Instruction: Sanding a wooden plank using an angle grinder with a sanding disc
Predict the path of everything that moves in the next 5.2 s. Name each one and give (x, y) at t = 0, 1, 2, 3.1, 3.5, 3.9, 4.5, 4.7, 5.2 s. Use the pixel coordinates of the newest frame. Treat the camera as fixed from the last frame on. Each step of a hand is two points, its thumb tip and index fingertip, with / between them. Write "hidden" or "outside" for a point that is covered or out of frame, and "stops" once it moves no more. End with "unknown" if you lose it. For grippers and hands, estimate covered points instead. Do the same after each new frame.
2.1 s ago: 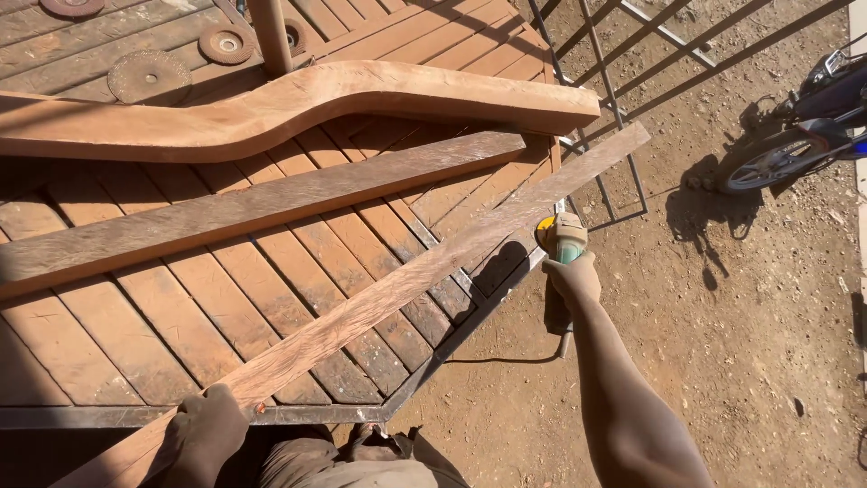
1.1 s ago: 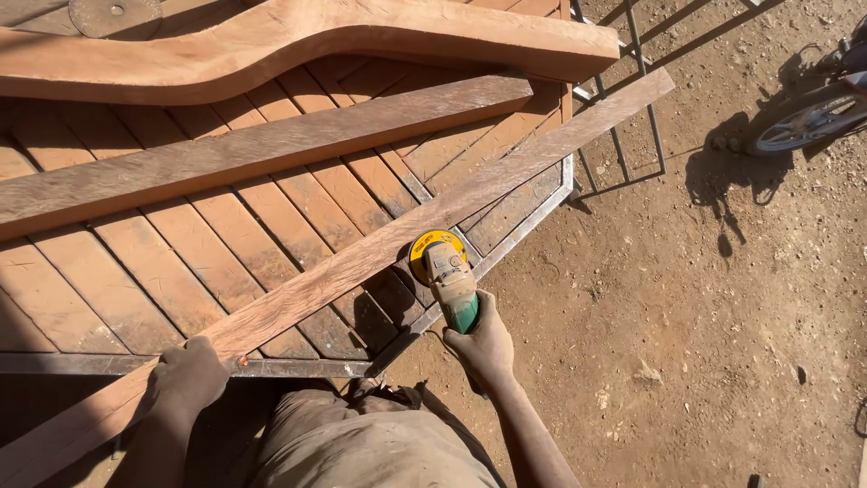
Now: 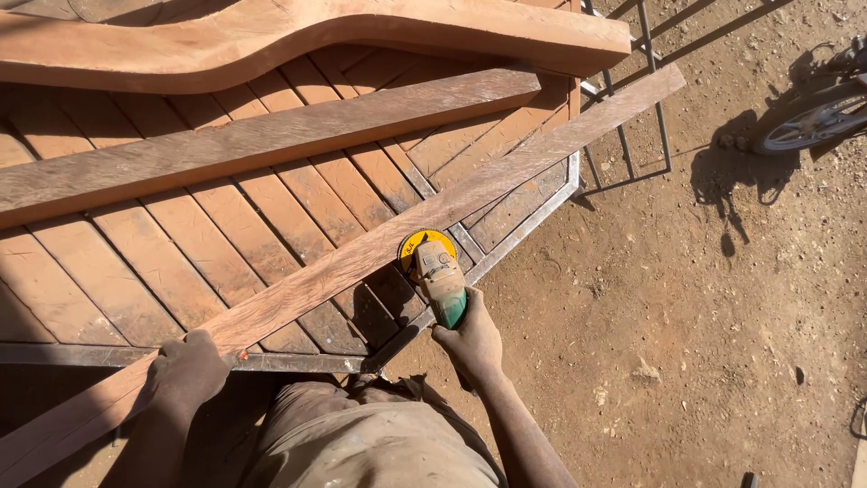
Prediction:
angle grinder with yellow sanding disc: (442, 282) (443, 274) (427, 313) (398, 260) (229, 340) (408, 270) (332, 309) (408, 278) (243, 341)
long thin light wooden plank: (333, 272) (333, 273) (303, 295) (273, 303) (290, 293) (286, 300) (285, 303) (289, 298) (293, 296)
left hand: (238, 351)/(197, 343) (232, 355)/(197, 344) (430, 418)/(398, 372) (130, 400)/(108, 392) (156, 404)/(116, 386) (162, 401)/(121, 386) (151, 402)/(115, 385) (163, 400)/(119, 382) (149, 400)/(119, 384)
right hand: (439, 330)/(461, 295) (432, 317)/(456, 295) (426, 309)/(411, 316) (369, 296)/(410, 276) (240, 393)/(269, 343) (385, 300)/(421, 293) (322, 350)/(356, 325) (380, 311)/(418, 303) (260, 393)/(280, 346)

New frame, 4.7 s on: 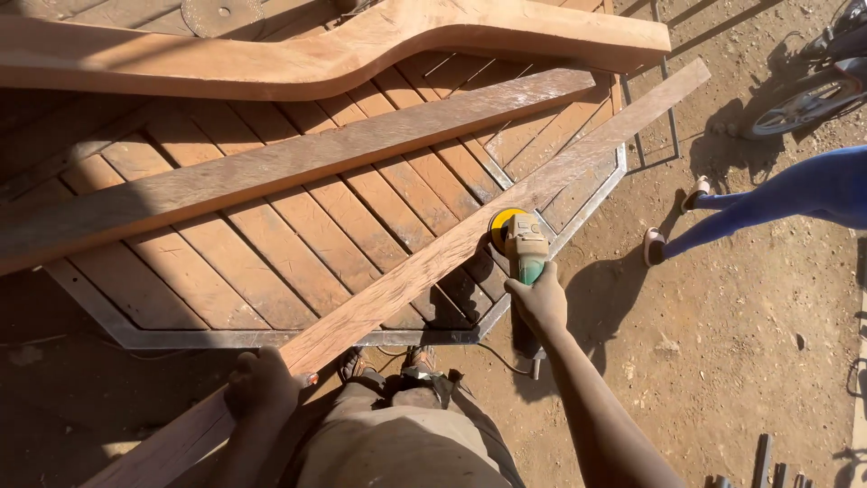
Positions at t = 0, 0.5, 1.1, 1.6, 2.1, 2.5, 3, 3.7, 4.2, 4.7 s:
angle grinder with yellow sanding disc: (526, 255) (399, 314) (597, 178) (521, 245) (593, 200) (484, 279) (563, 230) (588, 186) (629, 147) (624, 145)
long thin light wooden plank: (406, 282) (410, 280) (471, 237) (456, 246) (454, 251) (431, 263) (438, 258) (453, 248) (478, 228) (473, 231)
left hand: (309, 377)/(269, 363) (296, 378)/(270, 365) (424, 277)/(383, 276) (425, 293)/(390, 281) (404, 303)/(391, 292) (396, 313)/(375, 296) (380, 312)/(372, 299) (403, 309)/(371, 293) (479, 251)/(434, 250) (453, 255)/(427, 256)
right hand: (505, 284)/(533, 277) (419, 358)/(431, 317) (593, 209)/(611, 191) (538, 284)/(545, 245) (573, 228)/(599, 217) (501, 317)/(511, 273) (553, 267)/(577, 247) (589, 218)/(605, 199) (628, 180)/(641, 161) (628, 175)/(636, 153)

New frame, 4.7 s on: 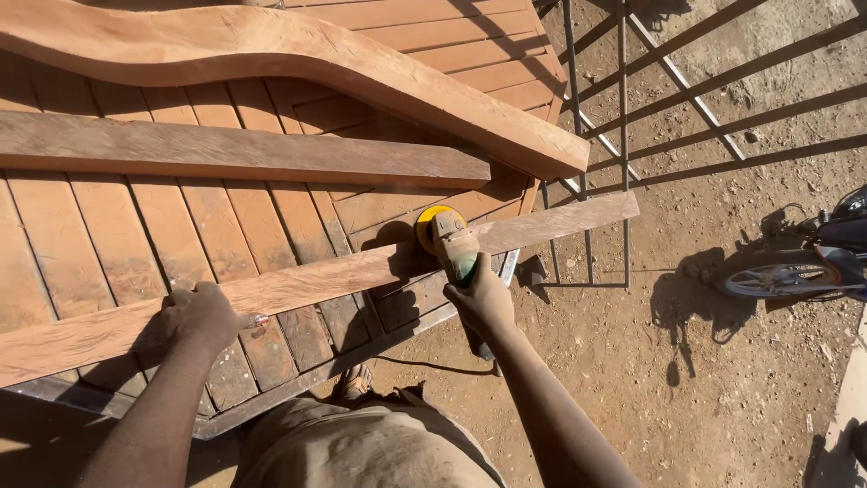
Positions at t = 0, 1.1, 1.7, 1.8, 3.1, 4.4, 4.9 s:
angle grinder with yellow sanding disc: (457, 251) (542, 261) (491, 281) (529, 278) (308, 319) (467, 278) (181, 330)
long thin light wooden plank: (284, 290) (299, 287) (295, 287) (296, 283) (249, 294) (246, 300) (161, 322)
left hand: (234, 312)/(205, 302) (254, 316)/(198, 289) (251, 315)/(196, 288) (249, 316)/(194, 287) (174, 334)/(120, 312) (151, 331)/(121, 315) (62, 366)/(14, 350)
right hand: (447, 288)/(473, 265) (518, 286)/(548, 281) (475, 317)/(503, 306) (507, 309)/(535, 303) (326, 362)/(350, 331) (436, 298)/(475, 290) (200, 378)/(226, 324)

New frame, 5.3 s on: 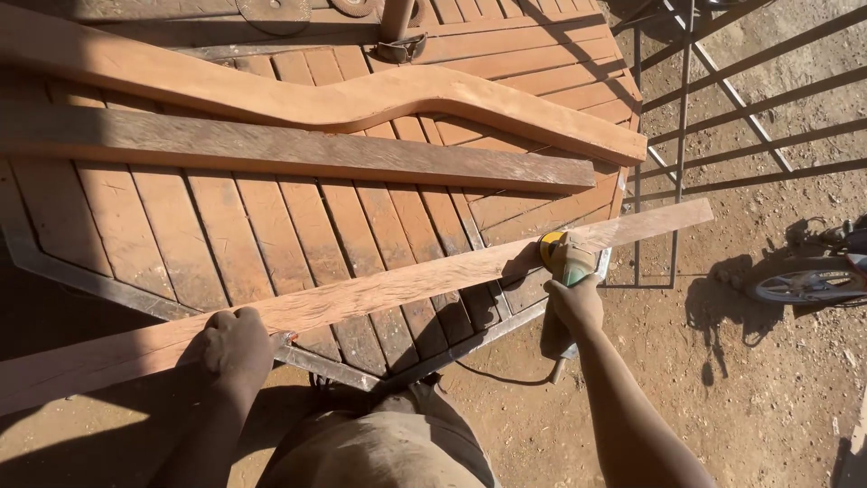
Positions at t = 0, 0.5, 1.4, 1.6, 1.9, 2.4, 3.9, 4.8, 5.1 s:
angle grinder with yellow sanding disc: (570, 267) (435, 297) (452, 298) (567, 278) (479, 302) (348, 327) (258, 331) (282, 345) (151, 400)
long thin light wooden plank: (373, 293) (373, 293) (387, 291) (387, 288) (371, 296) (301, 310) (293, 313) (309, 311) (322, 310)
left hand: (283, 335)/(245, 320) (284, 331)/(244, 323) (283, 332)/(238, 328) (278, 336)/(237, 324) (276, 347)/(245, 337) (115, 364)/(101, 348) (127, 396)/(100, 341) outside outside
right hand: (540, 289)/(574, 284) (448, 336)/(462, 312) (459, 338)/(477, 310) (550, 303)/(574, 298) (460, 338)/(494, 316) (335, 376)/(377, 340) (245, 386)/(284, 358) (249, 394)/(294, 380) (149, 454)/(191, 410)

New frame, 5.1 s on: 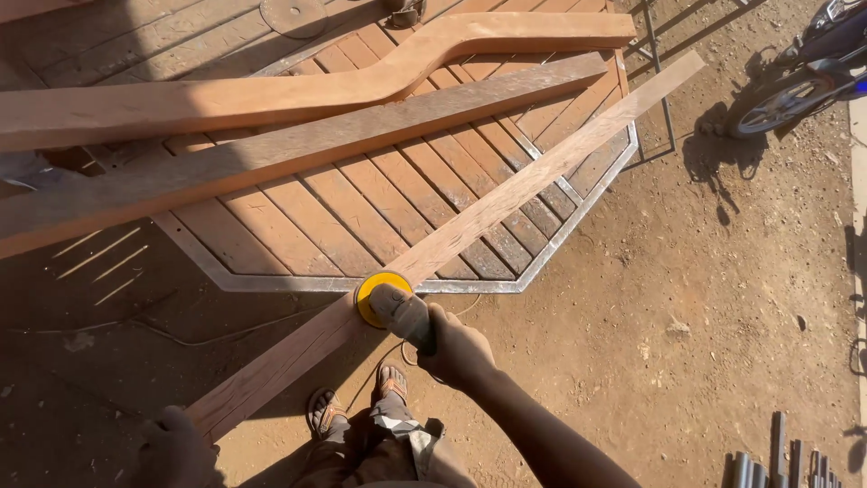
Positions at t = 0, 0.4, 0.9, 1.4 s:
angle grinder with yellow sanding disc: (405, 316) (551, 213) (400, 298) (430, 275)
long thin light wooden plank: (447, 241) (468, 220) (450, 228) (453, 236)
left hand: (217, 450)/(168, 419) (197, 452)/(152, 413) (195, 447)/(144, 426) (229, 424)/(183, 412)
right hand: (427, 347)/(434, 313) (534, 244)/(558, 233) (423, 331)/(427, 293) (422, 313)/(447, 295)

